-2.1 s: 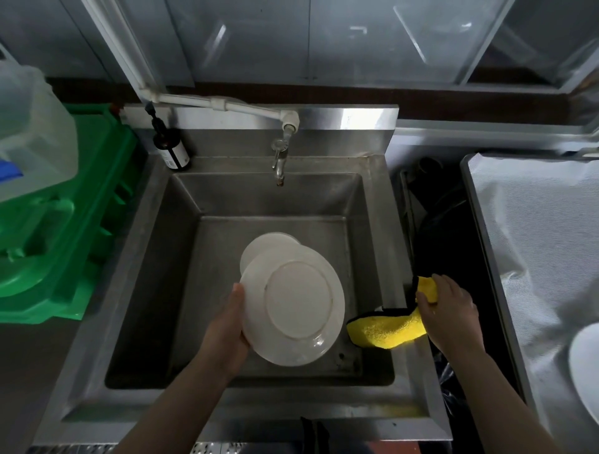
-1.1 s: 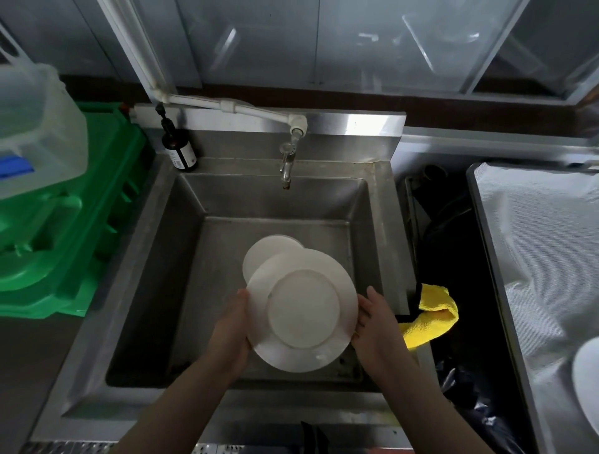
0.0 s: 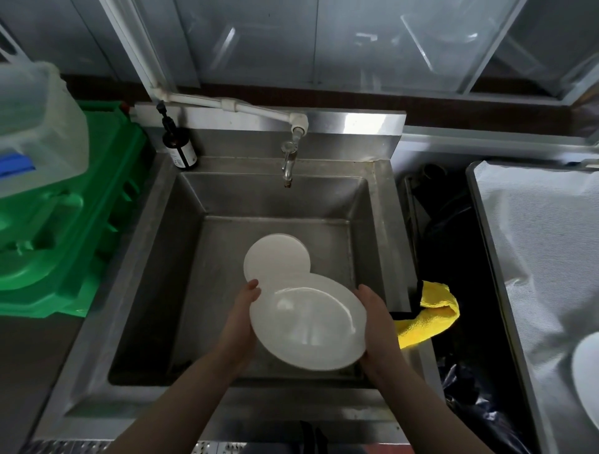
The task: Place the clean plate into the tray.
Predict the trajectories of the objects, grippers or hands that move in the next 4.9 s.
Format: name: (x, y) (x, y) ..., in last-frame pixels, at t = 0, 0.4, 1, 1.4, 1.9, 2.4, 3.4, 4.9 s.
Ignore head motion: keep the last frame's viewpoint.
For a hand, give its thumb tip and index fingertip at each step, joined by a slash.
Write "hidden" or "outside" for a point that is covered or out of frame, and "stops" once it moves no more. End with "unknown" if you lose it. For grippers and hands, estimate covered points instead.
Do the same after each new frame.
white round plate: (308, 321) (308, 314) (308, 304) (333, 311) (423, 330) (548, 374) outside outside

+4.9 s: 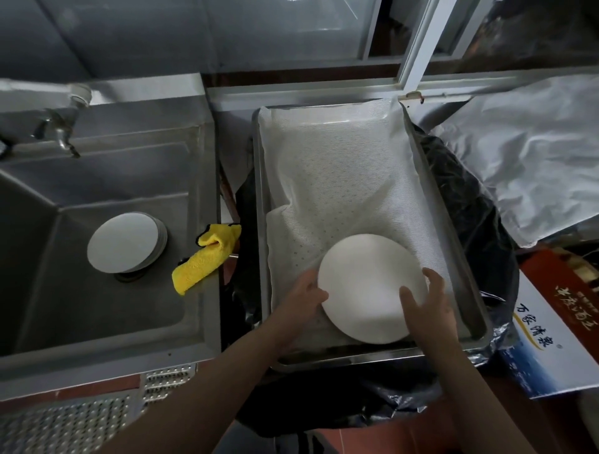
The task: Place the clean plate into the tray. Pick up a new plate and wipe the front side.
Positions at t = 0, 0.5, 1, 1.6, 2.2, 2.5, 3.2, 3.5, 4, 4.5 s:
white round plate: (372, 288) (392, 284) stops
white round plate: (123, 242) (123, 242) (123, 242) (123, 242) (131, 244) (136, 246) (141, 247) (141, 250) (130, 261) (113, 270)
left hand: (328, 294)/(335, 274) (220, 270)/(236, 270) (85, 276)/(97, 274) (61, 278)/(72, 283) (87, 260)/(89, 269) (98, 260)/(101, 273) (105, 270)/(107, 278) (104, 273)/(106, 274) (82, 274)/(90, 265) (64, 272)/(63, 277)
right hand: (404, 288)/(424, 269) (305, 266)/(299, 254) (162, 267)/(152, 260) (130, 264)/(124, 262) (131, 246)/(146, 240) (146, 242)/(156, 239) (147, 251)/(162, 242) (150, 255)/(151, 256) (138, 260)/(138, 258) (125, 280)/(122, 278)

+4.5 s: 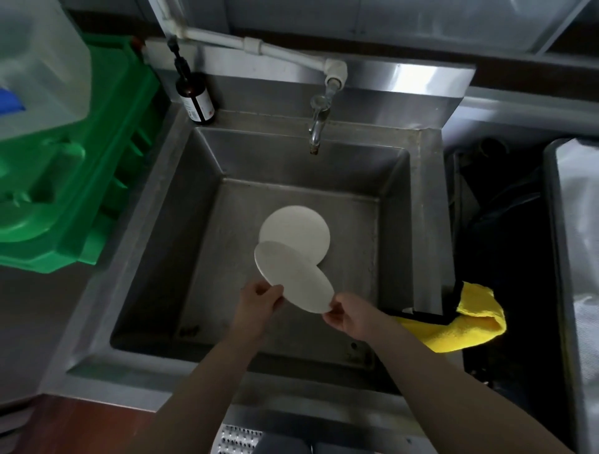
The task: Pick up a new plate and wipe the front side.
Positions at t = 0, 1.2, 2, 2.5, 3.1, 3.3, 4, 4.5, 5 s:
white round plate: (295, 277) (285, 297) (279, 310) (276, 307) (290, 311) (291, 312) (295, 319) (304, 327) (308, 333)
yellow cloth with black trim: (459, 328) (459, 328) (447, 336) (415, 343) (403, 394) (392, 395) (373, 407) (381, 400) (316, 303)
left hand: (281, 286)/(281, 291) (226, 299)/(244, 297) (211, 294)/(232, 301) (205, 292)/(227, 299) (218, 287)/(241, 295) (217, 290)/(241, 295) (222, 294)/(250, 302) (236, 290)/(262, 305) (252, 287)/(260, 320)
right hand: (330, 307)/(325, 302) (360, 336)/(357, 337) (390, 330)/(386, 318) (385, 316)/(395, 305) (401, 327)/(378, 299) (385, 315)/(372, 302) (358, 317)/(361, 298) (357, 291)/(360, 272) (306, 280)/(308, 261)

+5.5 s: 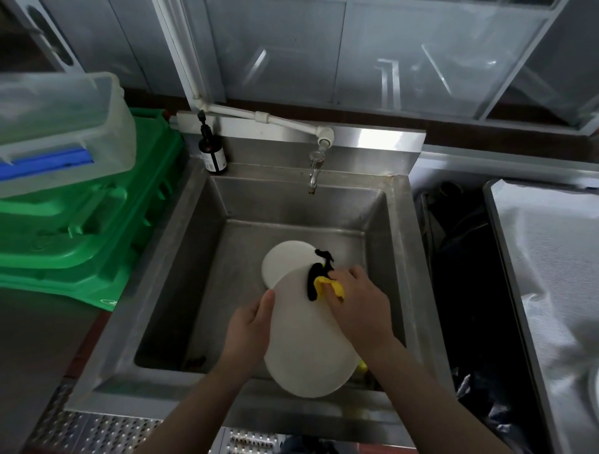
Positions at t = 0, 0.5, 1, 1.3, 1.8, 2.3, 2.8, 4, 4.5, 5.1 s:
white round plate: (312, 331) (306, 326) (321, 326) (327, 326) (320, 320) (311, 321) (313, 324) (311, 323) (302, 325) (311, 326)
yellow cloth with black trim: (328, 288) (360, 330) (342, 300) (323, 296) (312, 323) (344, 327) (342, 337) (296, 347) (340, 343) (332, 337)
left hand: (269, 291)/(274, 319) (258, 287)/(277, 302) (277, 293)/(289, 314) (287, 291)/(300, 315) (289, 289)/(299, 304) (274, 287)/(287, 304) (275, 290)/(291, 308) (277, 299)/(286, 304) (259, 298)/(274, 313) (271, 302)/(288, 310)
right hand: (325, 282)/(330, 277) (357, 294)/(360, 292) (340, 287)/(343, 293) (320, 279)/(325, 291) (300, 290)/(305, 296) (337, 293)/(340, 296) (338, 303)/(342, 310) (284, 310)/(290, 318) (336, 323)/(341, 326) (328, 318)/(331, 320)

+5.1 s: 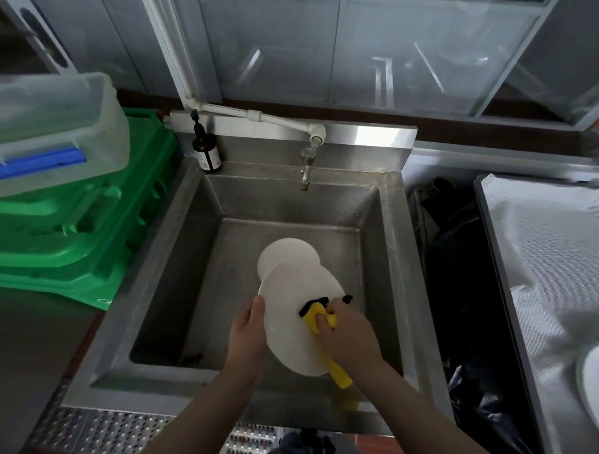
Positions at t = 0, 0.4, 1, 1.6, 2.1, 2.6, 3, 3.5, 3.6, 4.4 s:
white round plate: (302, 319) (301, 312) (301, 311) (293, 310) (297, 314) (302, 308) (299, 308) (292, 308) (291, 307) (298, 302)
yellow cloth with black trim: (324, 330) (292, 327) (286, 330) (320, 332) (319, 340) (278, 342) (278, 341) (318, 351) (322, 350) (279, 343)
left hand: (263, 296)/(280, 304) (260, 293)/(280, 298) (252, 288)/(270, 293) (246, 287)/(264, 302) (250, 294)/(269, 299) (250, 293)/(269, 295) (248, 293)/(267, 292) (241, 294)/(266, 290) (241, 292)/(266, 287) (245, 294)/(264, 292)
right hand: (320, 311)/(323, 313) (285, 305)/(292, 314) (280, 313)/(286, 313) (312, 317)/(317, 316) (313, 321)/(320, 324) (270, 321)/(278, 327) (273, 326)/(280, 326) (311, 338)/(314, 331) (316, 335)/(319, 330) (271, 327)/(279, 332)

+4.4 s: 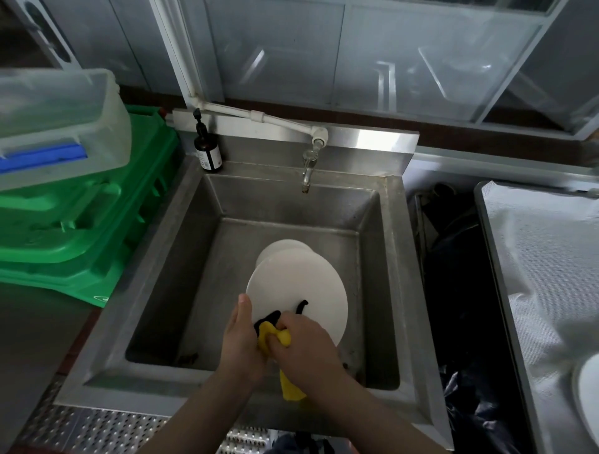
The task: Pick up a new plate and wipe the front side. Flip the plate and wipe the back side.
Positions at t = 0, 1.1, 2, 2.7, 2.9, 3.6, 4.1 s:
white round plate: (297, 304) (277, 296) (273, 293) (274, 290) (278, 293) (300, 299) (312, 304)
yellow cloth with black trim: (276, 345) (316, 358) (272, 357) (340, 338) (370, 336) (412, 357) (411, 358)
left hand: (244, 295)/(263, 294) (221, 291)/(242, 283) (219, 294)/(234, 293) (221, 289)/(234, 288) (225, 291)/(237, 291) (246, 288)/(262, 285) (257, 288)/(274, 289)
right hand: (268, 329)/(277, 334) (311, 343)/(313, 338) (268, 342)/(275, 339) (337, 314)/(339, 306) (373, 309)/(375, 302) (448, 328)/(448, 314) (439, 339)/(456, 319)

